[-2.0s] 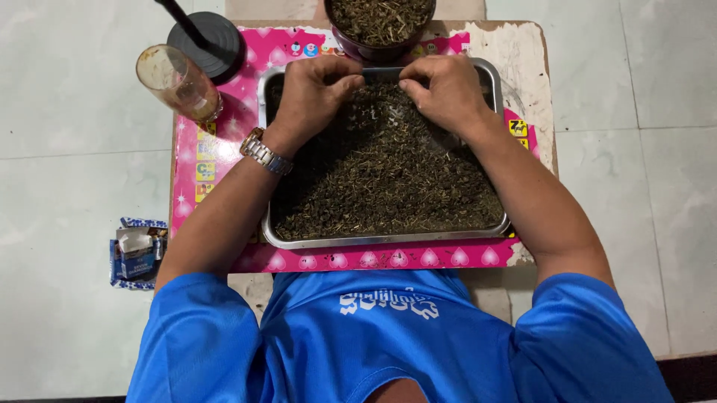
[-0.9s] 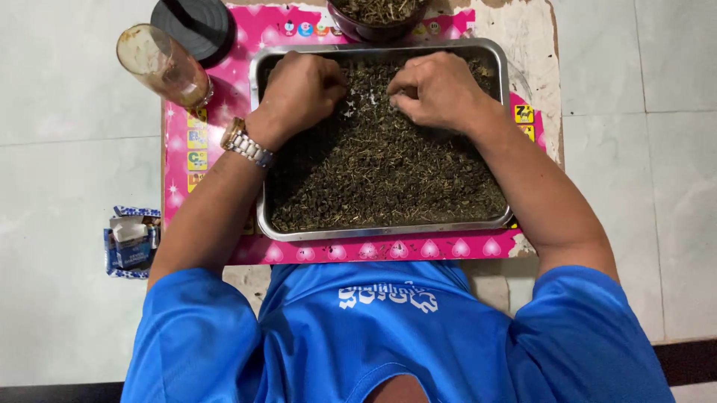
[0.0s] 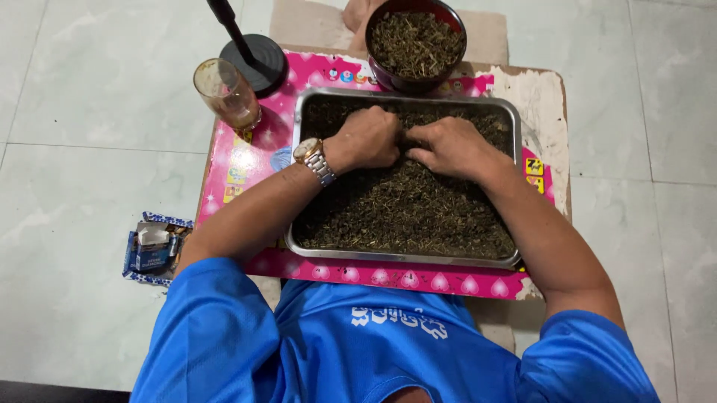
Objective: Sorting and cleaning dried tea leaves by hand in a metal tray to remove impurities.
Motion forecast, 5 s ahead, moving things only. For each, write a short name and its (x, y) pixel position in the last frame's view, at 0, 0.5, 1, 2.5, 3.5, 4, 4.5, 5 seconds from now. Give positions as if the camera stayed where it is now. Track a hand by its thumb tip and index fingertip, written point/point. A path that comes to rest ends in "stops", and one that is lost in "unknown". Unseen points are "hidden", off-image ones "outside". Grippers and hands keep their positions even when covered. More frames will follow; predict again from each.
left hand: (396, 147)/(388, 140) (402, 130)/(408, 126) (396, 135)/(401, 131) (388, 147)/(390, 145) (383, 128)/(385, 127) (384, 130)/(388, 128) (381, 129)/(384, 126) (375, 137)/(378, 133)
right hand: (413, 150)/(407, 139) (410, 131)/(405, 118) (417, 124)/(414, 129) (417, 135)/(421, 130) (420, 148)/(423, 144) (420, 133)/(421, 128) unknown

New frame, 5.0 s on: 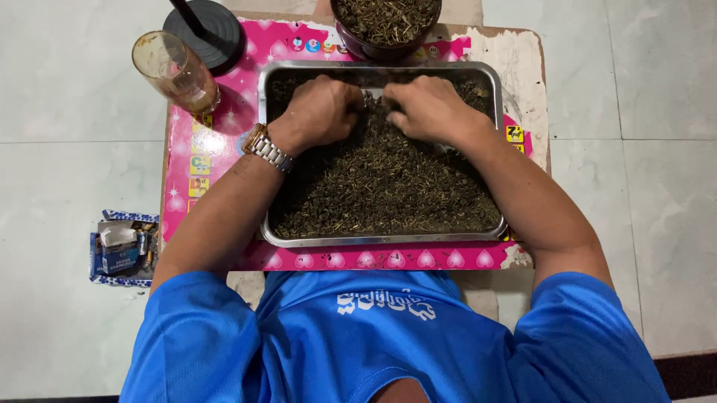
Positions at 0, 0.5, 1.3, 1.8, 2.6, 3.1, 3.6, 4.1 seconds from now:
left hand: (350, 115)/(353, 110) (359, 115)/(366, 95) (346, 98)/(352, 101) (337, 97)/(346, 97) (348, 105)/(349, 107) (350, 131)/(349, 123) (347, 115)/(349, 102) (367, 114)/(366, 106)
right hand: (392, 117)/(391, 109) (408, 100)/(405, 94) (401, 94)/(398, 87) (395, 104)/(395, 100) (403, 109)/(403, 110) (377, 126)/(380, 122) (382, 106)/(380, 107) (381, 104)/(381, 106)

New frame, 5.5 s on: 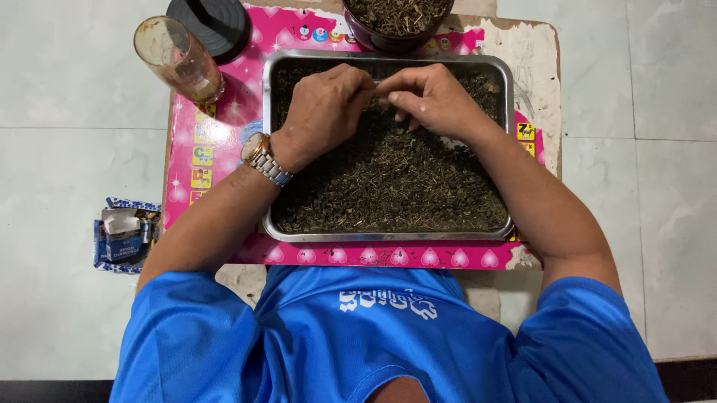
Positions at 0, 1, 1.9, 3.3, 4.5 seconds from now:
left hand: (368, 86)/(363, 89) (368, 103)/(372, 92) (374, 77)/(373, 80) (348, 157)/(361, 123) (339, 106)/(339, 100)
right hand: (391, 97)/(375, 93) (407, 92)/(407, 86) (405, 94)/(406, 88) (424, 153)/(413, 111) (375, 108)/(379, 98)

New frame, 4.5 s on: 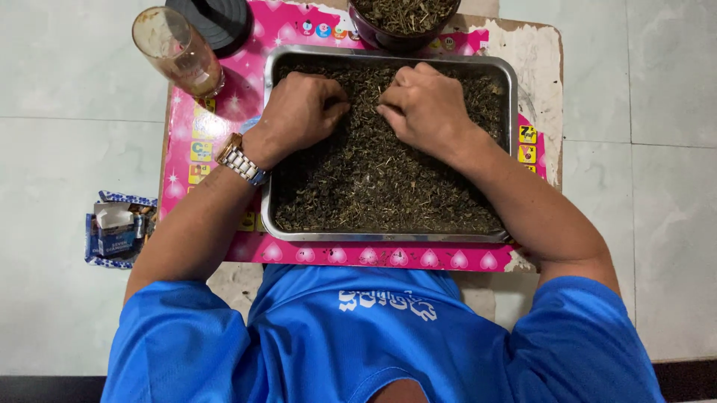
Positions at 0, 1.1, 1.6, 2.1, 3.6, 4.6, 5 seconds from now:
left hand: (343, 107)/(344, 101) (340, 111)/(343, 104) (338, 111)/(344, 104) (342, 121)/(348, 113) (339, 123)/(348, 119) stops
right hand: (379, 110)/(384, 101) (385, 91)/(384, 89) unknown

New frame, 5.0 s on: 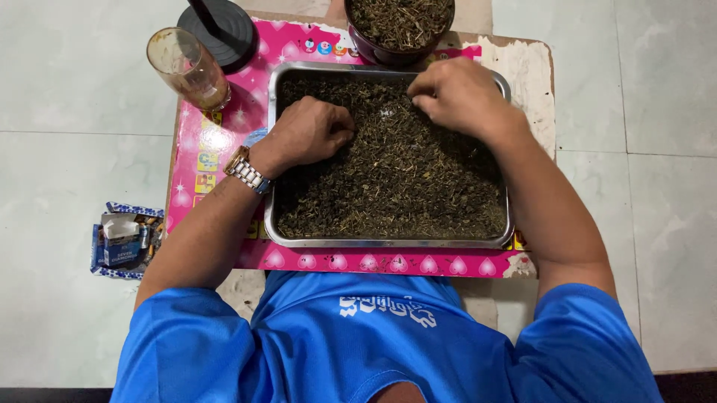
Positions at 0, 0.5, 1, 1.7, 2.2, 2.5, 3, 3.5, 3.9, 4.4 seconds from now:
right hand: (411, 104)/(406, 95) (395, 107)/(398, 106) (407, 55)/(402, 57) (390, 119)/(387, 108) (378, 114)/(381, 107) (397, 104)/(392, 96) (413, 175)/(409, 168) (400, 116)/(397, 116) (384, 115)/(377, 100) (393, 100)/(390, 97)

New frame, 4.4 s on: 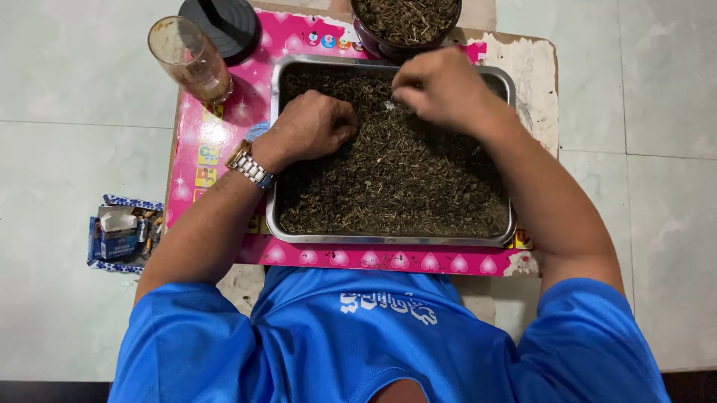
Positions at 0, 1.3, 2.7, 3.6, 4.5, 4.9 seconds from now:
left hand: (344, 130)/(354, 127) (356, 164)/(351, 126) (349, 122)/(359, 123) (386, 122)/(384, 113) (381, 96)/(373, 105) (359, 112)/(366, 110)
right hand: (398, 95)/(394, 92) (425, 152)/(439, 116) (418, 105)/(418, 105) (400, 136)/(399, 122) (434, 88)/(435, 90) (412, 119)/(410, 108)

